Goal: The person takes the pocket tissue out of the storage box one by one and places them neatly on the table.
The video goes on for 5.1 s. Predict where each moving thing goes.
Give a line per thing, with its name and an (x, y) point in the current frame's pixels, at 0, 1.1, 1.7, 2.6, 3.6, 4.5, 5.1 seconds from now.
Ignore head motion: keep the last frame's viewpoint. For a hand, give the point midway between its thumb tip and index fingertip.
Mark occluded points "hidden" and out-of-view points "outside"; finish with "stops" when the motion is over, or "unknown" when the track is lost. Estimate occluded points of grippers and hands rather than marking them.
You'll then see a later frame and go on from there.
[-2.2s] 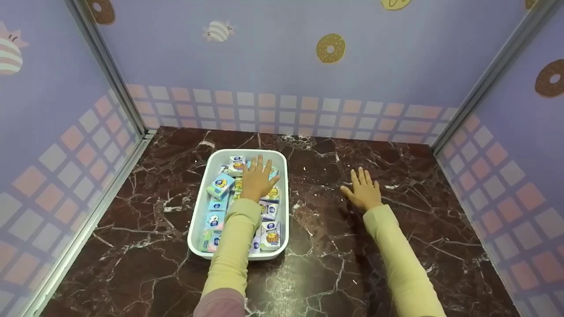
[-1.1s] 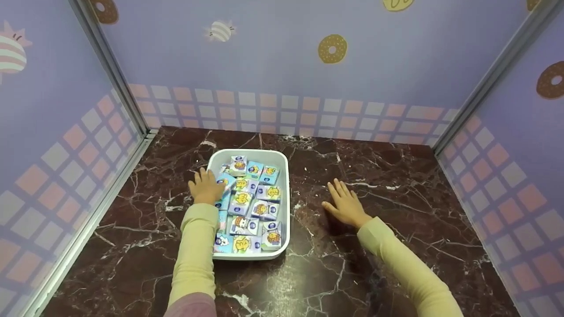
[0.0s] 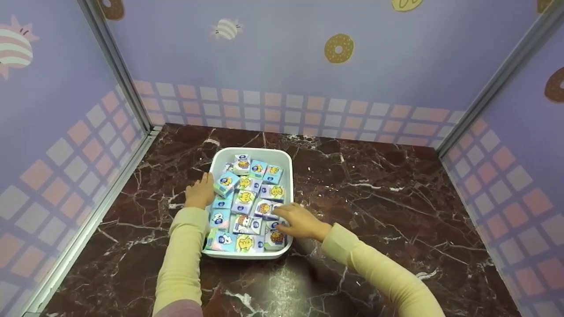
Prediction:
purple tissue pack with orange cartoon: (274, 234) (273, 239) (272, 239) (276, 230) (306, 199) (310, 211) (308, 206)
right hand: (271, 217) (265, 228) (263, 228) (265, 212) (304, 182) (305, 198) (309, 202)

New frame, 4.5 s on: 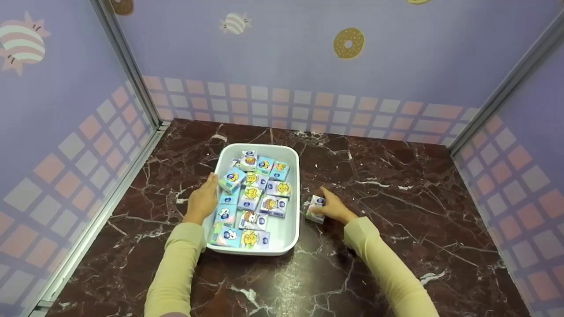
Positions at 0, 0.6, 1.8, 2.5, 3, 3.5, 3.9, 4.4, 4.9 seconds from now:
purple tissue pack with orange cartoon: (316, 209) (314, 203) hidden (313, 196) stops
purple tissue pack with yellow cartoon: (255, 240) (255, 240) (255, 240) (255, 240) (255, 240) (255, 239) (256, 239) (273, 224) (298, 204)
right hand: (312, 195) (315, 200) (297, 181) (265, 211) (259, 232) (259, 235) (261, 226) (268, 205) (292, 185)

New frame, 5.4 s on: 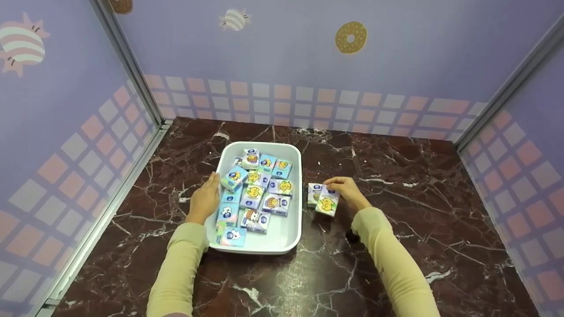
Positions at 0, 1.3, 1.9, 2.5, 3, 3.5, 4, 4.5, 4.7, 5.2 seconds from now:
right hand: (322, 183) (332, 199) (332, 192) (328, 189) unknown

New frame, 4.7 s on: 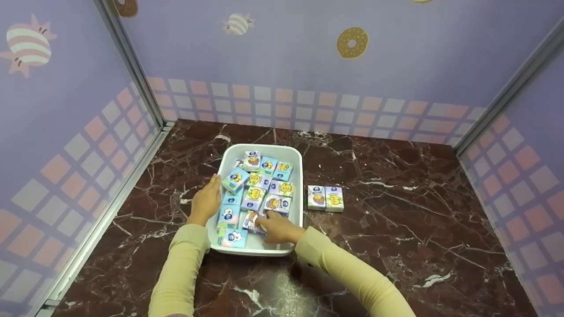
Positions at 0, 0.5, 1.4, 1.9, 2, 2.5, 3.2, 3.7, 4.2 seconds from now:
purple tissue pack with white cartoon: (256, 223) (259, 223) (280, 201) (313, 185) (319, 186) (343, 195) (353, 205) (353, 204) (351, 199)
right hand: (260, 231) (264, 225) (285, 191) (319, 175) (324, 175) (344, 180) (351, 187) (349, 197) (352, 196)

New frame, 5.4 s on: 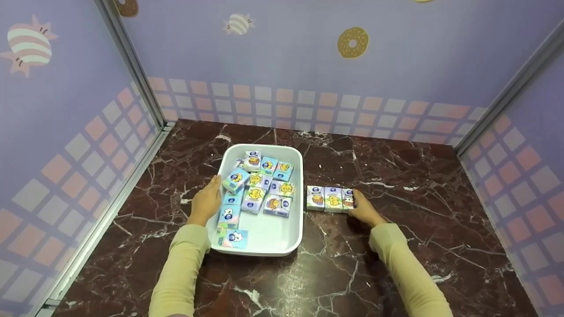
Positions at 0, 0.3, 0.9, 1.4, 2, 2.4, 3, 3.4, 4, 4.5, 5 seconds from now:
purple tissue pack with orange cartoon: (278, 205) (278, 205) (278, 205) (278, 205) (278, 205) (277, 205) (276, 207) (275, 208) (275, 200) (279, 199) (292, 188)
right hand: (351, 197) (348, 196) (324, 182) (290, 190) (276, 202) (282, 208) (281, 209) (280, 207) (277, 194) (283, 189) (296, 180)

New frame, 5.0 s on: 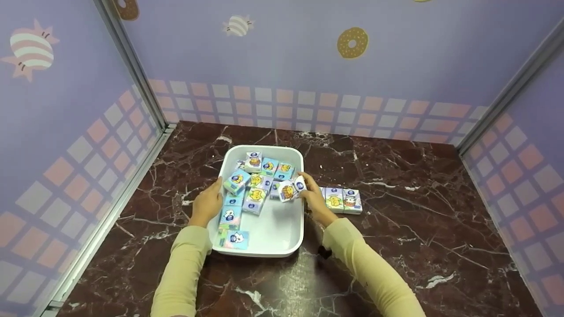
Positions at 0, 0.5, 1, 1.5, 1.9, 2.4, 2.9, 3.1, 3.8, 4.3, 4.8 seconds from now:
purple tissue pack with orange cartoon: (293, 188) (317, 181) (339, 189) (357, 195) (366, 200) stops
right hand: (296, 181) (321, 172) (344, 176) (361, 182) (371, 186) (378, 188) (372, 191) (369, 192) (368, 191) (366, 186) (347, 175)

